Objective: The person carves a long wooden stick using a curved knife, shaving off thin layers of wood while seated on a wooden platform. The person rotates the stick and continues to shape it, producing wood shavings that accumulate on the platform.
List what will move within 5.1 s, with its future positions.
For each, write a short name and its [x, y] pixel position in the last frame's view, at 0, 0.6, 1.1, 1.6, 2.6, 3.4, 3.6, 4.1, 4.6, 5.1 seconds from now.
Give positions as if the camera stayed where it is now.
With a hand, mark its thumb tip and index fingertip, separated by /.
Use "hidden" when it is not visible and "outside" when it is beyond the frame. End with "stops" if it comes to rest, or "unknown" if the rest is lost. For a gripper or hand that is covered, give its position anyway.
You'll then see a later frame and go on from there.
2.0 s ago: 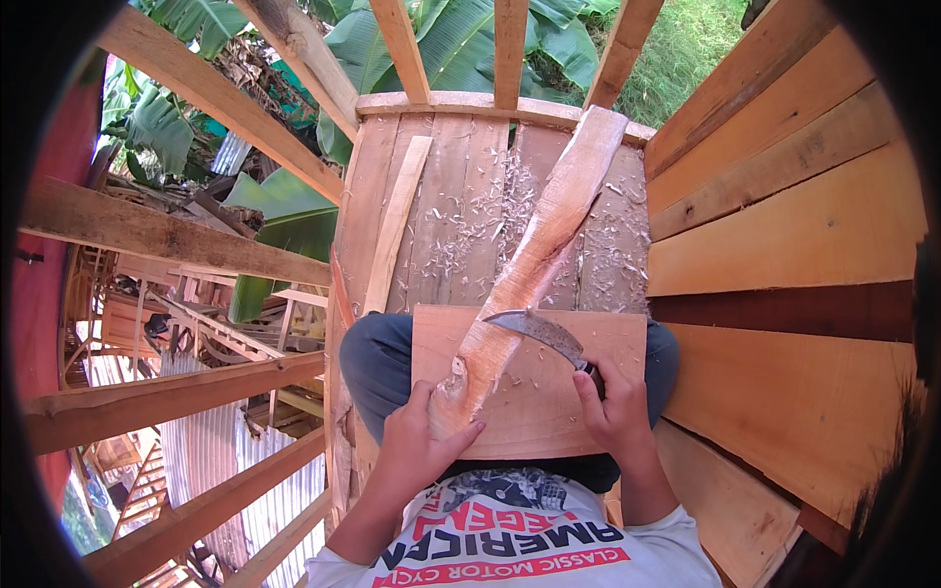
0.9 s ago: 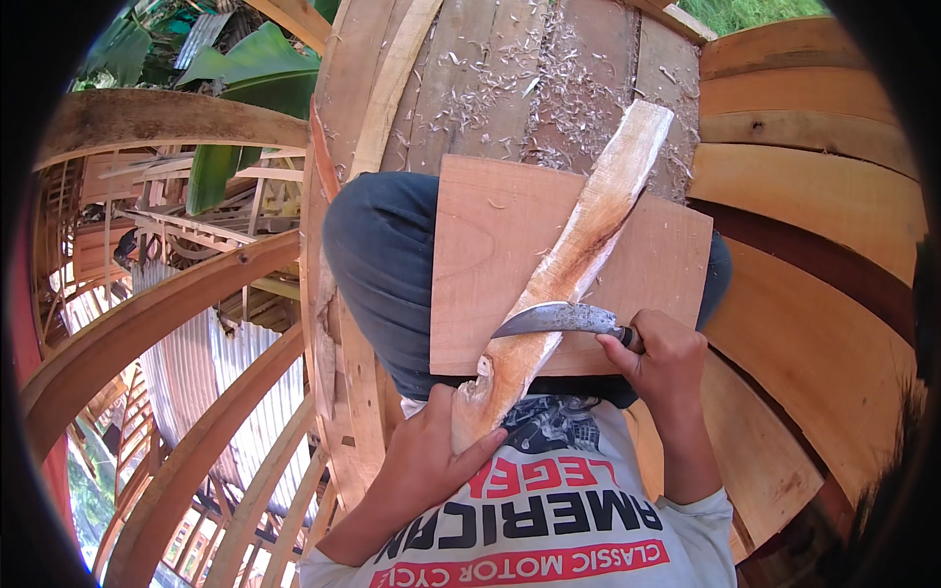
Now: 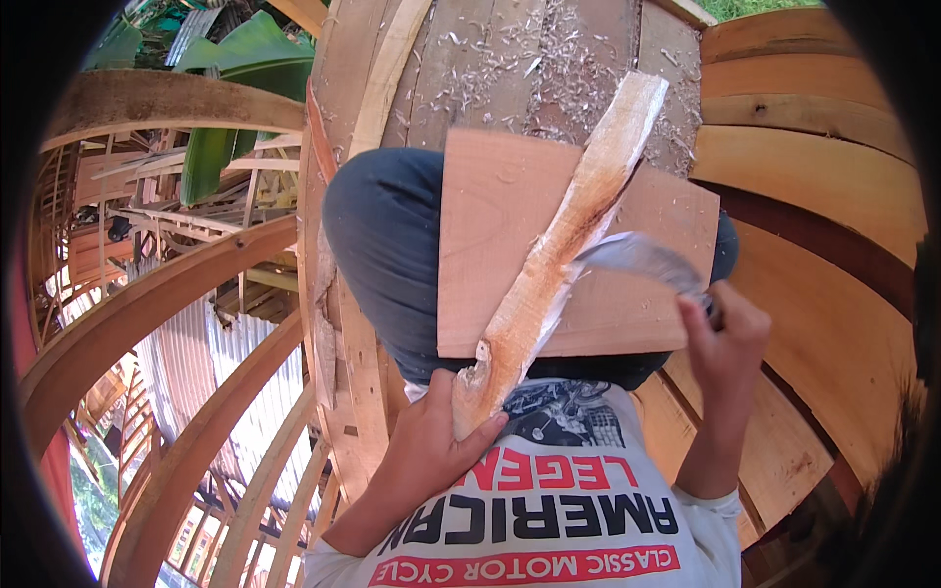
long knotted wooden stick: [560, 253] [556, 260] [554, 252] [551, 254] [551, 254] [550, 249] [550, 249] [541, 255] [544, 232] [524, 209]
curved knife: [659, 265] [577, 306] [579, 286] [581, 297] [568, 309] [694, 208] [568, 296] [599, 234] [580, 251] [679, 193]
left hand: [500, 422]/[455, 398] [493, 424]/[452, 398] [495, 420]/[449, 395] [496, 419]/[451, 392] [493, 420]/[451, 393] [487, 423]/[467, 393] [491, 421]/[465, 391] [483, 412]/[471, 383] [480, 413]/[467, 387] [466, 414]/[444, 375]
right hand: [685, 301]/[717, 325] [605, 319]/[655, 337] [626, 291]/[664, 312] [599, 316]/[653, 324] [589, 314]/[642, 317] [693, 241]/[725, 275] [585, 313]/[641, 315] [608, 265]/[661, 278] [615, 269]/[656, 280] [682, 239]/[694, 263]

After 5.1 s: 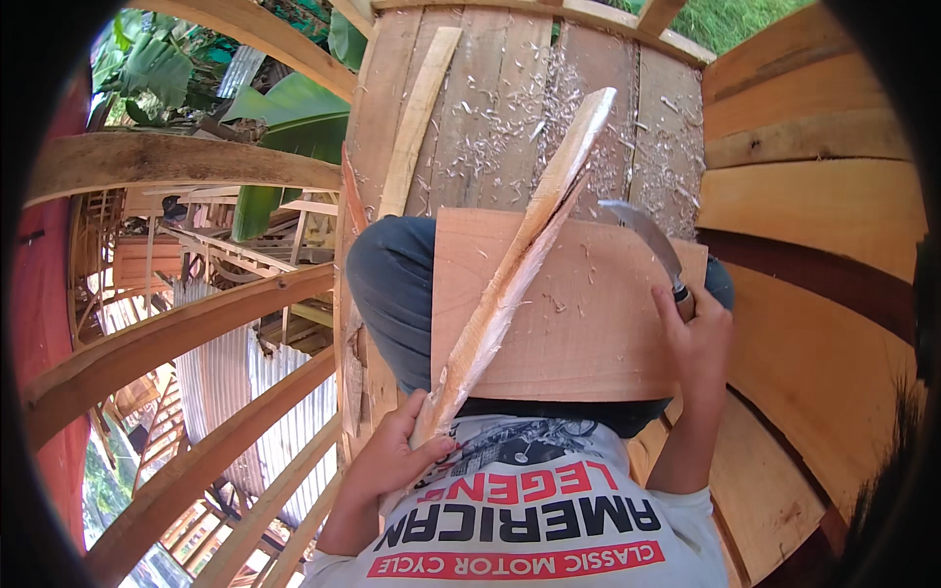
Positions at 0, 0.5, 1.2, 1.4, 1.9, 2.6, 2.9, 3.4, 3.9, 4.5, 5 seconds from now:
long knotted wooden stick: [515, 268] [759, 205] [689, 188] [706, 200] [711, 208] [684, 195] [659, 188] [536, 153] [654, 24] [769, 111] [719, 193]
curved knife: [659, 245] [773, 256] [682, 286] [663, 287] [705, 268] [670, 296] [655, 286] [620, 215] [676, 238] [759, 219] [785, 193]
left hand: [452, 439]/[440, 406] [620, 369]/[589, 295] [612, 385]/[621, 351] [606, 401]/[622, 359] [586, 418]/[609, 374] [563, 407]/[562, 351] [553, 404]/[550, 352] [506, 342]/[502, 298] [591, 258]/[519, 184] [657, 307]/[596, 213] [593, 379]/[548, 267]
right hand: [659, 290]/[677, 312] [674, 309]/[698, 319] [673, 312]/[678, 324] [670, 311]/[689, 318] [699, 293]/[711, 301] [673, 314]/[715, 305] [653, 297]/[706, 295] [640, 233]/[664, 267] [657, 275]/[650, 310] [700, 269]/[687, 271] [708, 207]/[702, 208]

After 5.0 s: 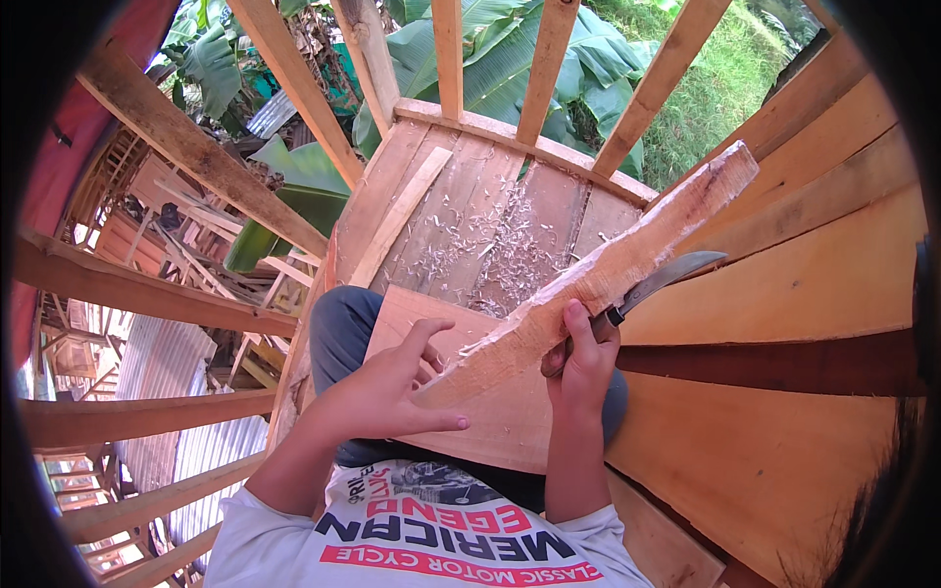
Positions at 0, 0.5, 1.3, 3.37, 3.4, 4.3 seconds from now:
long knotted wooden stick: [588, 290] [568, 301] [445, 215] [416, 390] [415, 390] [417, 401]
curved knife: [647, 287] [647, 277] [472, 281] [469, 374] [464, 376] [558, 306]
left hand: [469, 416]/[452, 333] [464, 427]/[461, 412] [165, 188]/[152, 170] [365, 469]/[347, 449] [366, 469]/[348, 450] [369, 479]/[345, 462]
right hand: [575, 299]/[575, 303] [582, 285]/[592, 286] [510, 316]/[518, 304] [487, 392]/[509, 398] [485, 392]/[507, 398] [550, 329]/[573, 352]

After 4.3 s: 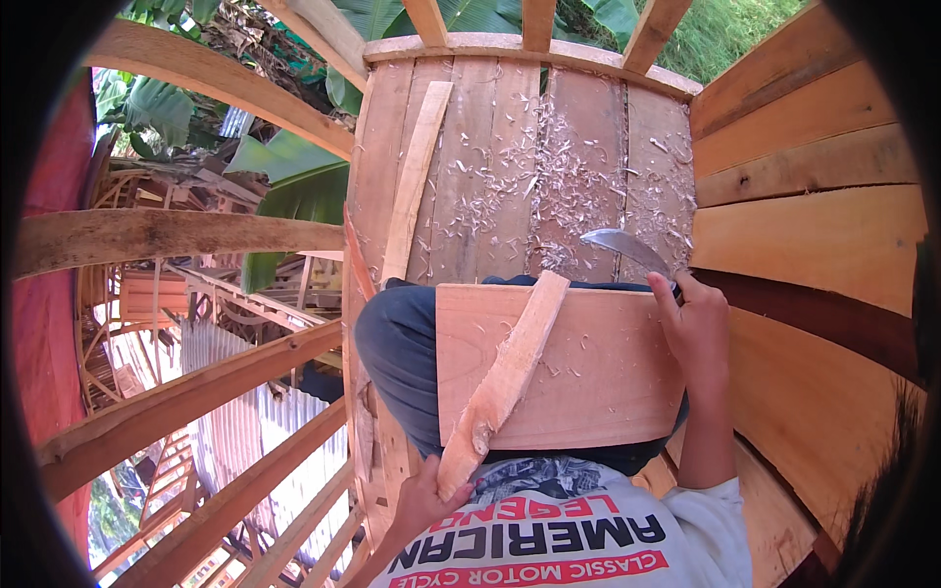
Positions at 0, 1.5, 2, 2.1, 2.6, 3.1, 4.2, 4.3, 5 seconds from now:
long knotted wooden stick: [500, 385] [497, 380] [490, 381] [488, 380] [501, 389] [505, 382] [523, 394] stops
curved knife: [643, 254] [583, 289] [566, 317] [545, 350] [547, 354] [567, 321] [647, 291] [572, 363] [579, 350]
left hand: [472, 485]/[442, 471] [475, 484]/[446, 472] [458, 486]/[464, 466] [443, 483]/[466, 477] [446, 484]/[471, 479] [451, 484]/[470, 461] stops
right hand: [642, 287]/[667, 305] [599, 304]/[637, 309] [592, 330]/[626, 336] [559, 365]/[596, 365] [561, 372]/[603, 367] [590, 328]/[630, 328] [660, 312]/[691, 335] [600, 372]/[640, 374] [596, 366]/[633, 369]

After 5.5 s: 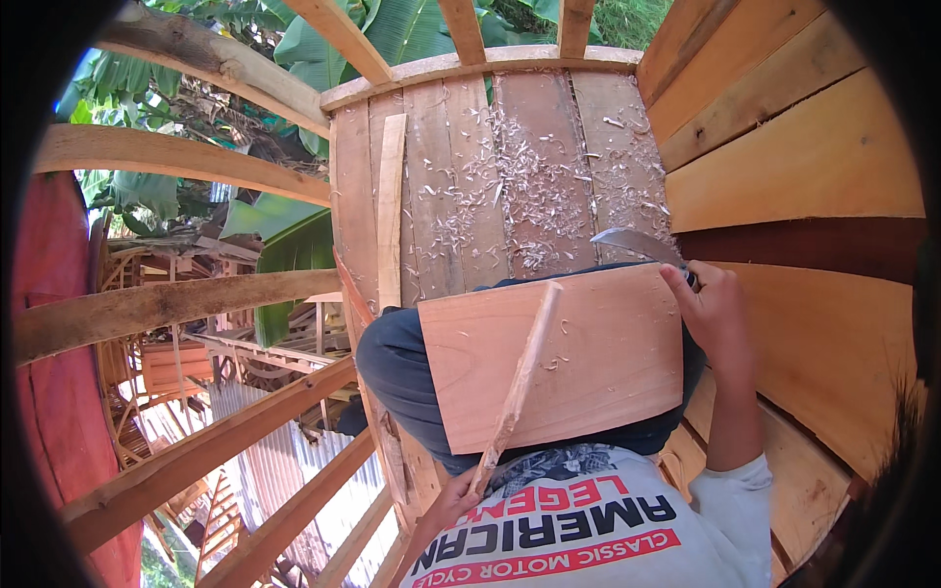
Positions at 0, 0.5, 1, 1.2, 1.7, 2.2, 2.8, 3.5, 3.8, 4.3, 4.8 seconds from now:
long knotted wooden stick: [520, 385] [370, 359] [354, 381] [342, 370] [530, 362] [483, 348] [513, 331] [521, 327] [559, 395] [384, 330] [354, 322]
curved knife: [651, 248] [682, 282] [686, 289] [673, 291] [573, 374] [628, 291] [615, 306] [584, 341] [733, 228] [701, 304] [715, 316]
left hand: [481, 495]/[492, 471] [446, 465]/[434, 450] [439, 468]/[427, 457] [440, 470]/[427, 453] [497, 489]/[483, 452] [483, 480]/[466, 442] [506, 467]/[468, 438] [492, 458]/[457, 441] [501, 488]/[471, 466] [424, 437]/[400, 421] [412, 413]/[387, 392]
right hand: [670, 266]/[695, 290] [666, 310]/[686, 324] [665, 316]/[684, 330] [657, 309]/[678, 320] [585, 381]/[627, 365] [652, 303]/[673, 324] [625, 333]/[641, 358] [598, 352]/[637, 350] [730, 248]/[740, 288] [689, 314]/[711, 342] [697, 317]/[707, 343]

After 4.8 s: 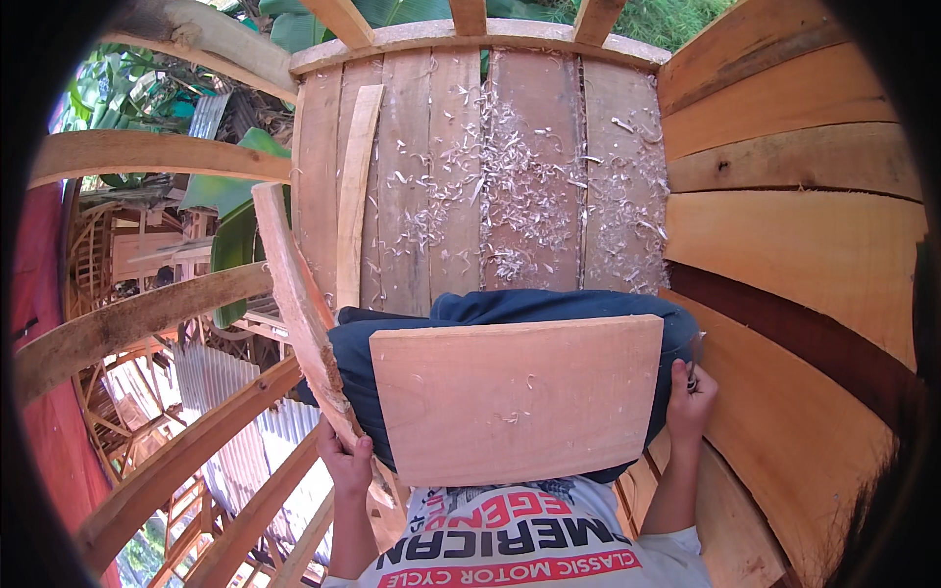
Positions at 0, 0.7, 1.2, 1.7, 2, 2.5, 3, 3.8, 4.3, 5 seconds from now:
long knotted wooden stick: [306, 331] [298, 328] [314, 317] [543, 300] [600, 398] [588, 428] [551, 367] [596, 356] [596, 382] [607, 379]
curved knife: [694, 362] [658, 330] [655, 334] [694, 371] [745, 351] [737, 363] [656, 404] [581, 444] [734, 361] [692, 396]
rectangular wooden board: [518, 401] [514, 389] [517, 380] [520, 418] stops
left hand: [367, 435]/[341, 405] [381, 450]/[362, 414] [384, 434]/[363, 412] [494, 479]/[466, 434] [517, 507]/[511, 454] [502, 512]/[533, 478] [507, 480]/[509, 466] [512, 491]/[504, 472] [515, 503]/[508, 489] [523, 504]/[517, 490]
right hand: [675, 360]/[681, 385] [644, 356]/[659, 356] [642, 360]/[657, 354] [639, 408]/[645, 350] [660, 421]/[646, 374] [641, 419]/[640, 395] [648, 440]/[635, 422] [590, 466]/[627, 445] [722, 399]/[711, 394] [685, 422]/[688, 413]

